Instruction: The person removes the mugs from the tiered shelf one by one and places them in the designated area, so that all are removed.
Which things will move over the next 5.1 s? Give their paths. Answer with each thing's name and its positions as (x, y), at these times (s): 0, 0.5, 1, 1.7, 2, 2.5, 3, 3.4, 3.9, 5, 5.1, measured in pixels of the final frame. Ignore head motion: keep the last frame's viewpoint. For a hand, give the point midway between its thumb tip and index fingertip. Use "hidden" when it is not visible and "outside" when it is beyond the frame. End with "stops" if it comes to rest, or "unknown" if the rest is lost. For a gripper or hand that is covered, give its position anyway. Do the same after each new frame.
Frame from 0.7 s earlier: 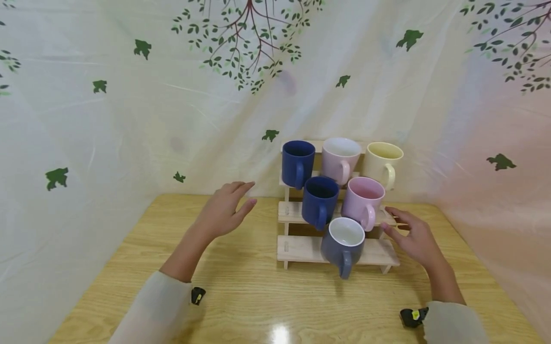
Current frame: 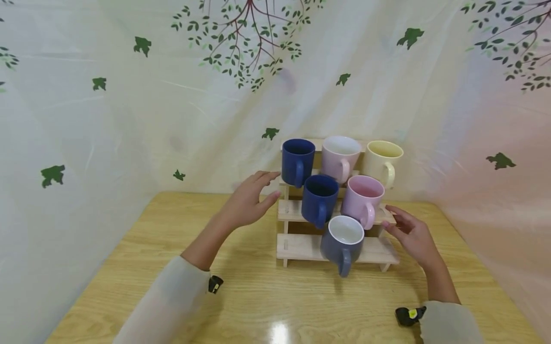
dark blue mug: (298, 161) (298, 161) (298, 161) (298, 161) (298, 161) (298, 160) (299, 161) (299, 162) (294, 163) (239, 172) (238, 174)
left hand: (281, 183) (290, 174) (297, 172) (300, 172) (301, 172) (304, 171) (302, 172) (299, 172) (288, 173) (237, 181) (236, 183)

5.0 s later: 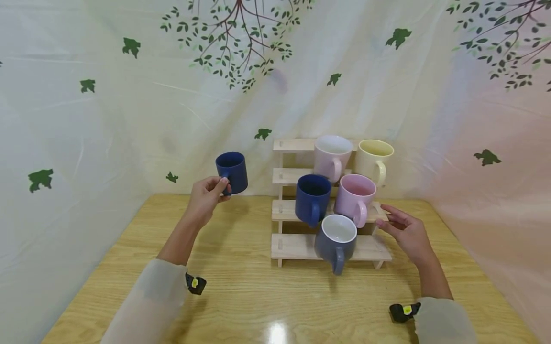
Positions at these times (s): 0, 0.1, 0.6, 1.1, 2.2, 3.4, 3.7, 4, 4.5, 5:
dark blue mug: (232, 173) (230, 175) (227, 186) (229, 191) (232, 194) stops
left hand: (229, 182) (228, 184) (225, 193) (226, 198) (230, 204) (237, 176) (255, 173) (274, 170) (306, 167) (328, 170)

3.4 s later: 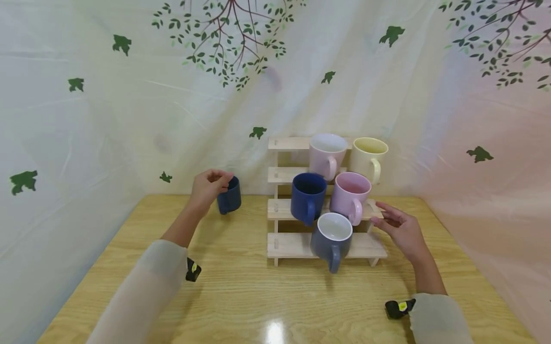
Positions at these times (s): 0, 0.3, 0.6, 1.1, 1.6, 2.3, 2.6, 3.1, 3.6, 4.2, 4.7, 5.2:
pale pink mug with white interior: (327, 155) (327, 155) (327, 155) (327, 155) (327, 155) (327, 155) (327, 155) (328, 154) (328, 154) (330, 155) (333, 149) (319, 136)
left hand: (232, 175) (250, 172) (269, 169) (301, 166) (322, 168) (332, 171) (334, 170) (336, 169) (337, 167) (337, 166) (337, 162) (321, 152)

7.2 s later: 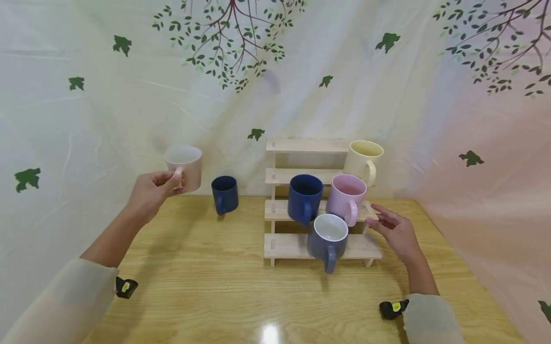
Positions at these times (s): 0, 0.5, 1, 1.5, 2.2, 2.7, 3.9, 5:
pale pink mug with white interior: (184, 169) (182, 184) (191, 191) (198, 193) stops
left hand: (183, 177) (181, 192) (187, 199) (195, 201) (194, 205) (191, 201) (231, 167) (308, 165)

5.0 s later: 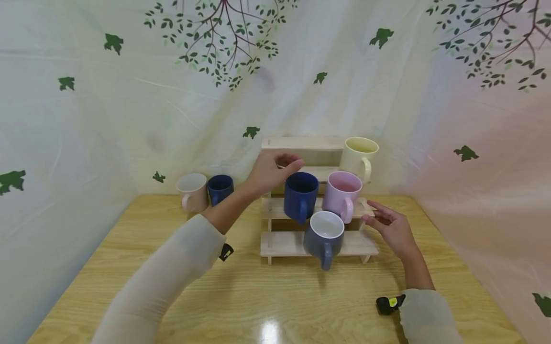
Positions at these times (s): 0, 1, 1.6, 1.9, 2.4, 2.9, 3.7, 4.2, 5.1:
pale yellow mug: (359, 159) (359, 159) (359, 159) (359, 159) (359, 159) (361, 156) (361, 157) (362, 157) (365, 140)
left hand: (303, 163) (349, 171) (363, 170) (367, 169) (370, 173) (371, 171) (373, 169) (370, 166) (367, 154)

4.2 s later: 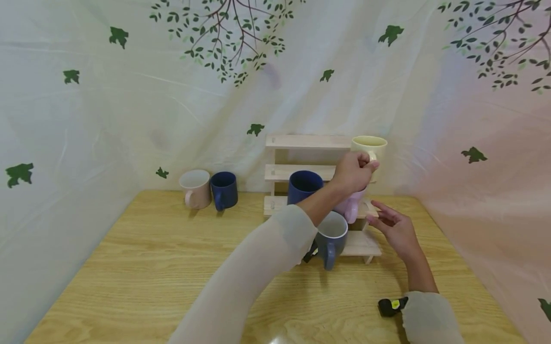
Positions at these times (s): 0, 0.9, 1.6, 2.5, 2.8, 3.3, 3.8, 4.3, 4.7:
pale yellow mug: (368, 157) (372, 140) (348, 127) (269, 122) (245, 128) (207, 137) (178, 145) (153, 159) (145, 173)
left hand: (376, 166) (373, 154) (345, 142) (266, 137) (241, 142) (206, 150) (179, 156) (153, 168) (144, 181)

